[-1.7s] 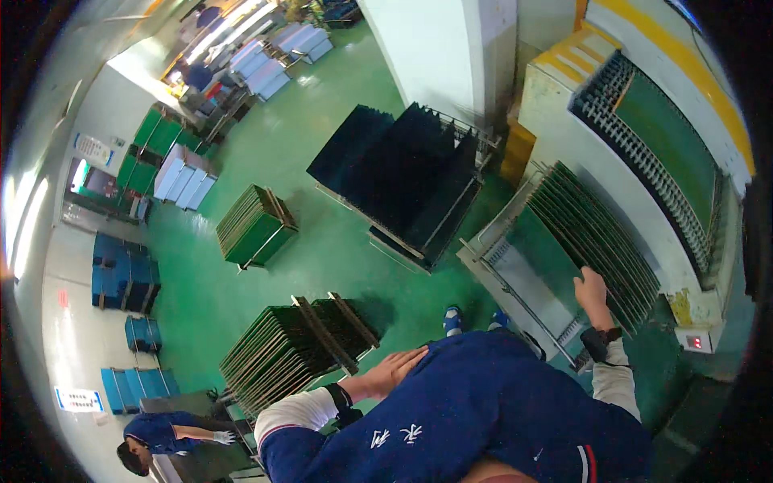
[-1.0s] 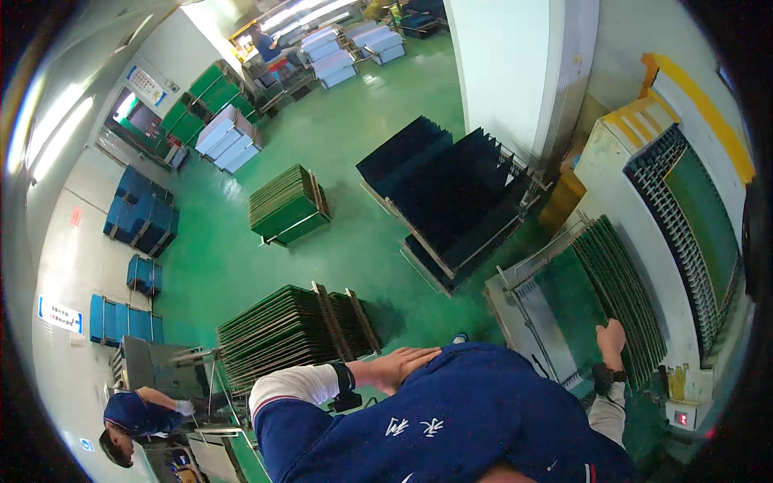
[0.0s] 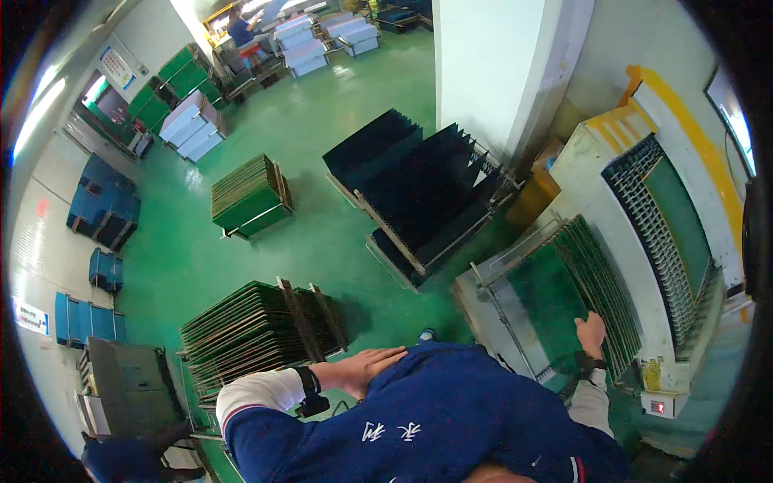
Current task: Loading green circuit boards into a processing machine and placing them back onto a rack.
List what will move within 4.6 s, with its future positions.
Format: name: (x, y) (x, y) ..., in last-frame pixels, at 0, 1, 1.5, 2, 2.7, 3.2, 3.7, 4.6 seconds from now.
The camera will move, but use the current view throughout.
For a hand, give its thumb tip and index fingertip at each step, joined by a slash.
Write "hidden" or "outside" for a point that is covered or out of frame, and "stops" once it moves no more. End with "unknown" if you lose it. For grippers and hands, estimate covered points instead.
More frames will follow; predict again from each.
green circuit board: (551, 302) (552, 297) (551, 290) (549, 288) (549, 272) (553, 292) (552, 303) (657, 264)
left hand: (373, 399)/(405, 352) (371, 410)/(412, 352) (374, 412)/(413, 355) (375, 412)/(412, 353) (384, 410)/(409, 353) (376, 416)/(411, 360) (383, 419)/(416, 367) (424, 387)/(456, 350)
right hand: (577, 321)/(588, 318) (584, 314)/(593, 307) (586, 311)/(598, 303) (579, 312)/(596, 304) (582, 303)/(592, 299) (585, 312)/(593, 304) (577, 319)/(587, 316) (680, 341)/(682, 331)

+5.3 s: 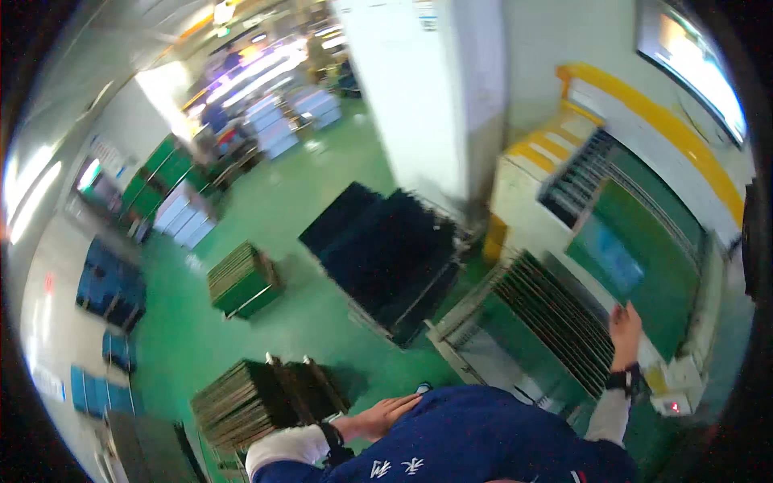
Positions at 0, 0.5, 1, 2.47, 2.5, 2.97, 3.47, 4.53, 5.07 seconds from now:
green circuit board: (640, 260) (644, 248) (637, 230) stops
green circuit board: hidden (517, 348) (517, 348) (517, 348) (517, 348) (517, 348) (518, 340) (525, 331) (527, 332)
left hand: (404, 432)/(418, 398) (402, 420)/(411, 397) (404, 423)/(413, 400) (396, 432)/(409, 405) (394, 432)/(408, 405) (381, 440)/(395, 413) (375, 457)/(394, 414) (381, 455)/(397, 410) (381, 460)/(396, 415)
right hand: (628, 302)/(624, 302) (622, 286)/(611, 293) (622, 279)/(610, 279) (529, 372)/(535, 361) (529, 372)/(535, 361) (530, 365)/(538, 347) (536, 358)/(545, 343) (543, 350)/(552, 344) (542, 350)/(551, 345)

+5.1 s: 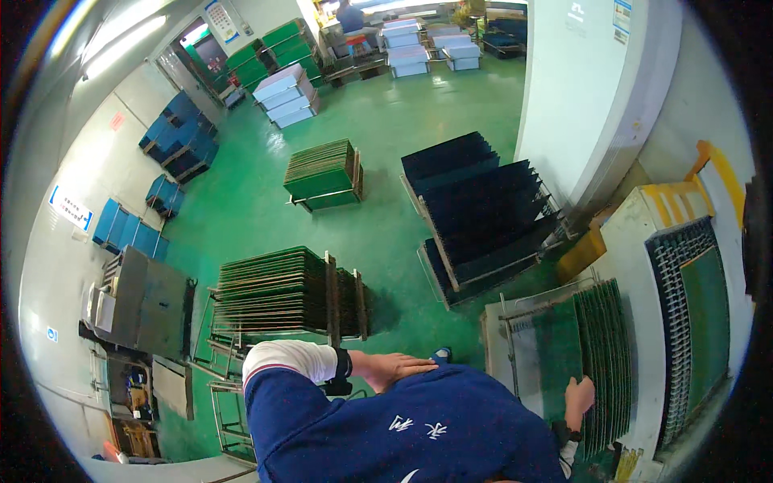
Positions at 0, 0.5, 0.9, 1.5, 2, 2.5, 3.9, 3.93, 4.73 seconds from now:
right hand: (573, 380)/(581, 381) (572, 379)/(581, 381) (571, 381)/(582, 380) (572, 379)/(581, 381) (572, 381)/(583, 378) (573, 379)/(581, 381) (576, 379)/(583, 379) (576, 379)/(583, 379) (596, 384)/(609, 380)

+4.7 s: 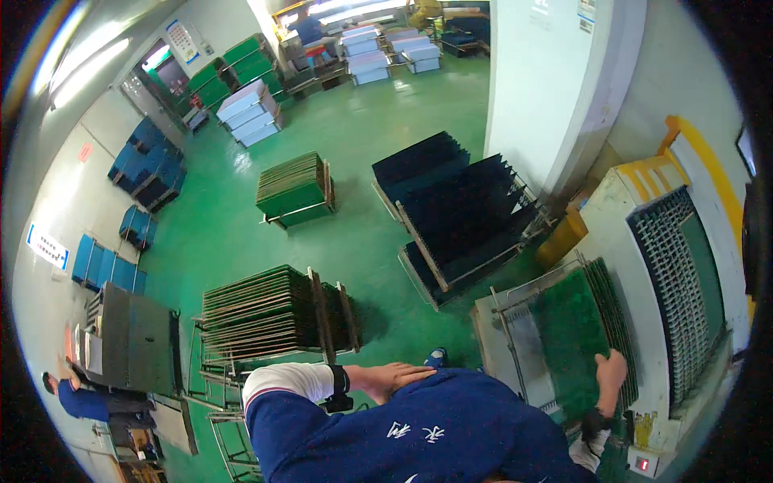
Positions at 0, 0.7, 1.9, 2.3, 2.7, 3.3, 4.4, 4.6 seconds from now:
green circuit board: (572, 338) (668, 309) (693, 305) (695, 303) (697, 295) stops
left hand: (400, 411)/(434, 372) (405, 392)/(438, 368) unknown
right hand: (598, 361)/(610, 355) (653, 390)/(656, 381) (660, 335)/(650, 334) (660, 336)/(650, 333) (609, 344)/(604, 345) (578, 364)/(589, 353) (575, 362)/(581, 362) (573, 363)/(579, 364)

